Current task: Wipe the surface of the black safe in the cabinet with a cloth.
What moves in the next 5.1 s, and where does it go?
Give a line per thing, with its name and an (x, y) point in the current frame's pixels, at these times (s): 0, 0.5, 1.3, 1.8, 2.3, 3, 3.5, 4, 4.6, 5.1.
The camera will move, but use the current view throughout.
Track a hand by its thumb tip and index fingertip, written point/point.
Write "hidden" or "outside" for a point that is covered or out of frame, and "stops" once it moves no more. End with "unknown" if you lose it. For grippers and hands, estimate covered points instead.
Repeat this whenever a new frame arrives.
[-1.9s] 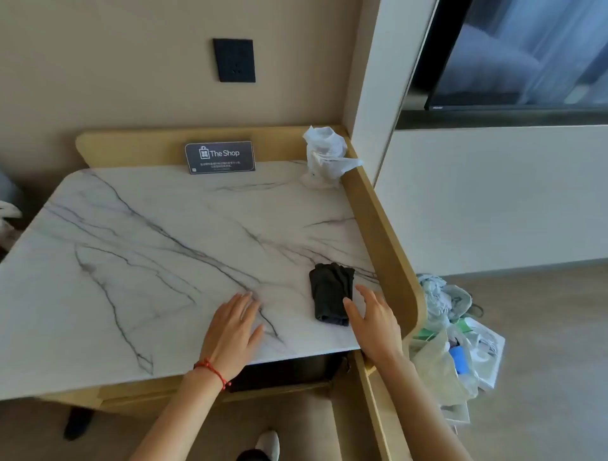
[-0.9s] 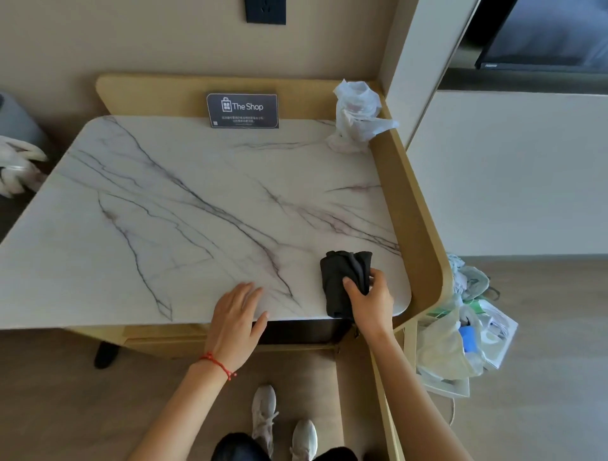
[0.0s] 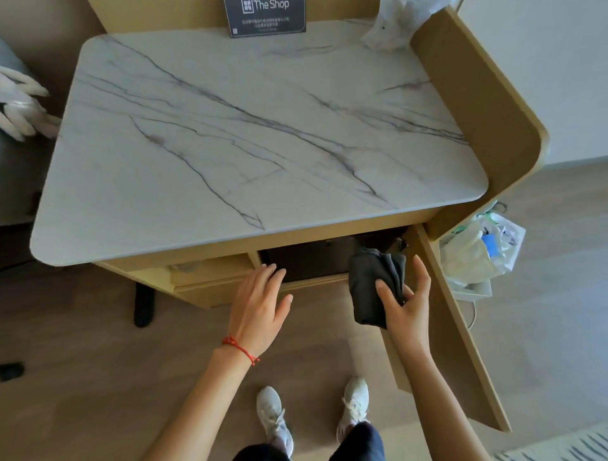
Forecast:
dark grey cloth: (375, 286) (366, 290) (349, 268) (347, 254) (310, 258) (317, 256) (296, 258) (288, 260) (302, 262) (331, 258)
left hand: (286, 297)/(281, 274) (298, 286)/(290, 275) (298, 271)/(295, 258) (281, 266)/(279, 257) (279, 264)/(279, 257) (271, 267)/(268, 259) (266, 270)/(259, 263) (263, 274)/(255, 265) (279, 277)/(277, 270) (295, 263)/(295, 253)
right hand: (379, 280)/(410, 254) (368, 287)/(373, 272) (348, 265)/(359, 261) (342, 253)/(354, 250) (304, 260)/(313, 256) (311, 256)/(322, 251) (289, 260)/(299, 255) (280, 259)/(292, 257) (297, 263)/(307, 259) (324, 257)/(336, 255)

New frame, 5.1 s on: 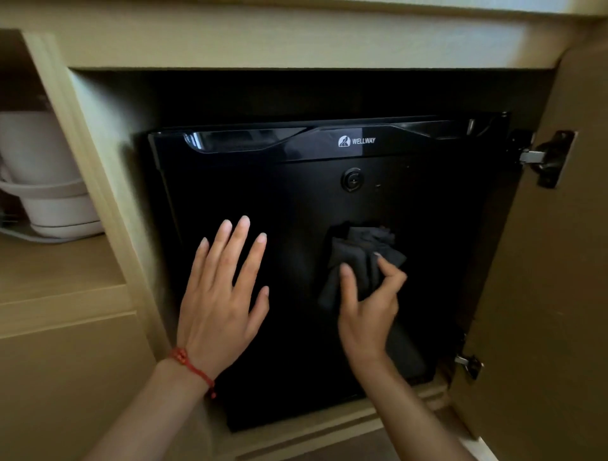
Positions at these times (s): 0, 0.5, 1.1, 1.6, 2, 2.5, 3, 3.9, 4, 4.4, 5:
dark grey cloth: (362, 261) (421, 228) (454, 211) (336, 275) (402, 294) (412, 308) (421, 340) (310, 308) (299, 304) (308, 306) (301, 347)
left hand: (261, 277)/(257, 229) (270, 275)/(262, 226) (271, 291)/(255, 242) (267, 323)/(251, 276) (268, 329)/(253, 282) (271, 349)/(255, 300) (269, 363)/(257, 313) (248, 370)/(232, 325) (231, 367)/(210, 321) (219, 384)/(203, 334) (247, 405)/(235, 352)
right hand: (341, 263)/(373, 255) (408, 225)/(436, 221) (444, 206)/(471, 201) (332, 282)/(350, 264) (395, 292)/(417, 289) (399, 302)/(425, 300) (417, 336)/(435, 336) (295, 316)/(318, 300) (283, 311)/(308, 294) (294, 316)/(321, 298) (285, 353)/(307, 337)

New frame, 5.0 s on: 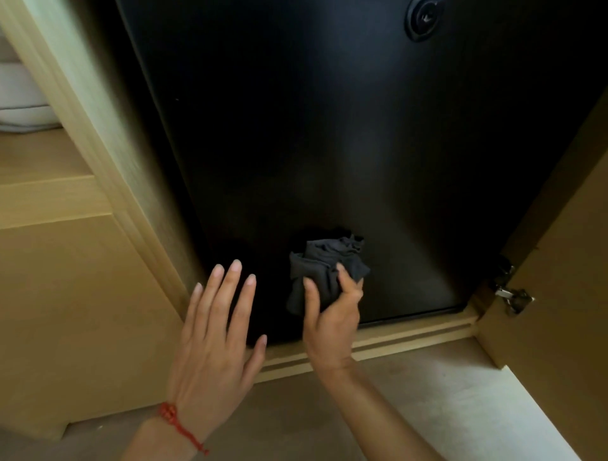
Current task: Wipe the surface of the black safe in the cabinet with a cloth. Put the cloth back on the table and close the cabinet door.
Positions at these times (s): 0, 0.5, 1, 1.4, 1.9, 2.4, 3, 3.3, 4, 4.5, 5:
dark grey cloth: (326, 270) (443, 280) (431, 283) (470, 254) (455, 347) outside hidden hidden hidden hidden hidden
left hand: (263, 327)/(249, 271) (284, 325)/(274, 273) (293, 316)/(285, 264) (296, 317)/(287, 265) (339, 364)/(317, 314) (404, 429)/(364, 353) unknown
right hand: (306, 275)/(333, 259) (432, 278)/(456, 280) (435, 278)/(450, 285) (465, 249)/(487, 252) (446, 334)/(468, 326) (547, 410)/(585, 390) unknown

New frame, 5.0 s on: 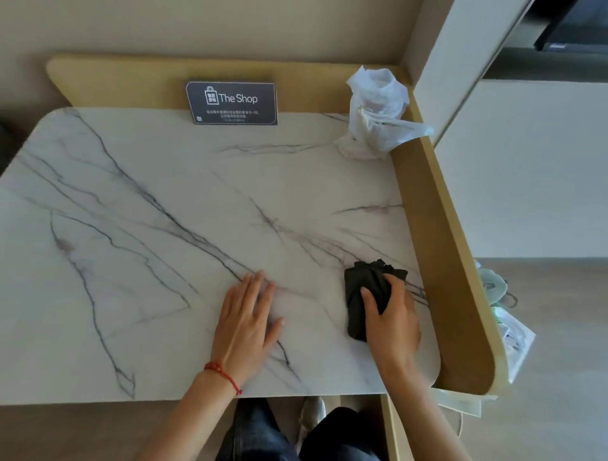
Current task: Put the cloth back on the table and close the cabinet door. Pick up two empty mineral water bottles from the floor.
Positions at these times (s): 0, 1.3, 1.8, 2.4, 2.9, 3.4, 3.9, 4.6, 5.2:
dark grey cloth: (371, 297) (363, 332) hidden hidden hidden hidden hidden hidden hidden
left hand: (284, 313)/(268, 291) outside outside outside outside outside outside outside outside
right hand: (366, 288)/(382, 274) outside outside outside outside outside outside outside outside

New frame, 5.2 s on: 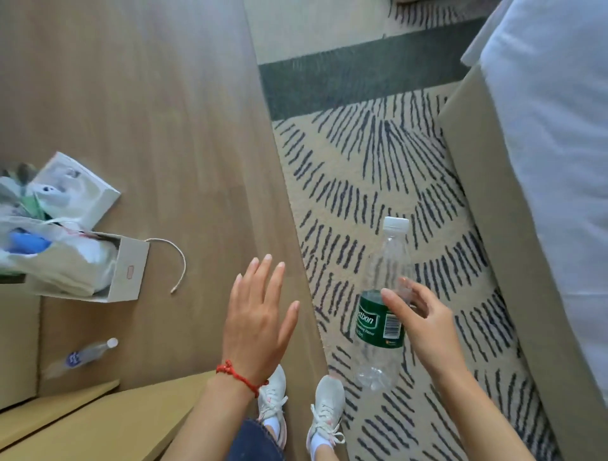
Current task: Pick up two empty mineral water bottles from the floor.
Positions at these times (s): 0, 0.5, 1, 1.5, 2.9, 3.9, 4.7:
green-label plastic bottle: (383, 309) (231, 196) outside outside outside (37, 307) (56, 314)
left hand: (295, 293)/(279, 270) (71, 200)/(87, 187) outside outside outside (73, 354)/(68, 352) (86, 362)/(79, 359)
right hand: (385, 292)/(396, 271) (219, 162)/(260, 148) outside/(20, 18) outside outside (30, 304)/(44, 302) (47, 314)/(63, 311)

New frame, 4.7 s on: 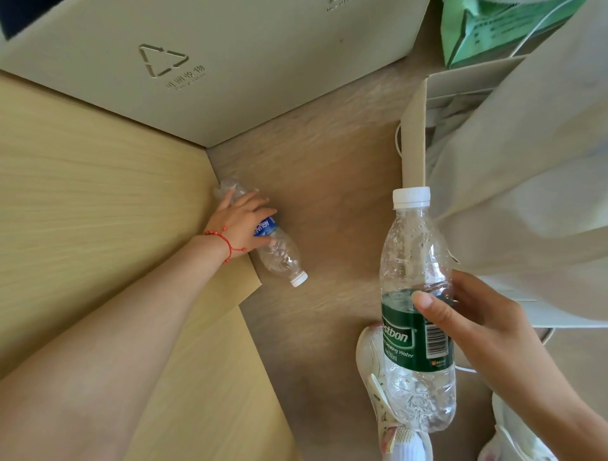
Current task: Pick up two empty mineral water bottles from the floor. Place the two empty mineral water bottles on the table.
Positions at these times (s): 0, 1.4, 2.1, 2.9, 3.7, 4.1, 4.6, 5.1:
green-label plastic bottle: (418, 317) (413, 306) (458, 318) hidden hidden hidden hidden hidden
blue-label Aquafina plastic bottle: (263, 231) (264, 178) (292, 203) hidden hidden hidden hidden hidden
left hand: (276, 238)/(277, 206) (261, 190)/(256, 162) (308, 210)/(293, 206) unknown
right hand: (422, 302)/(411, 274) (420, 300)/(409, 267) (470, 304)/(444, 271) unknown

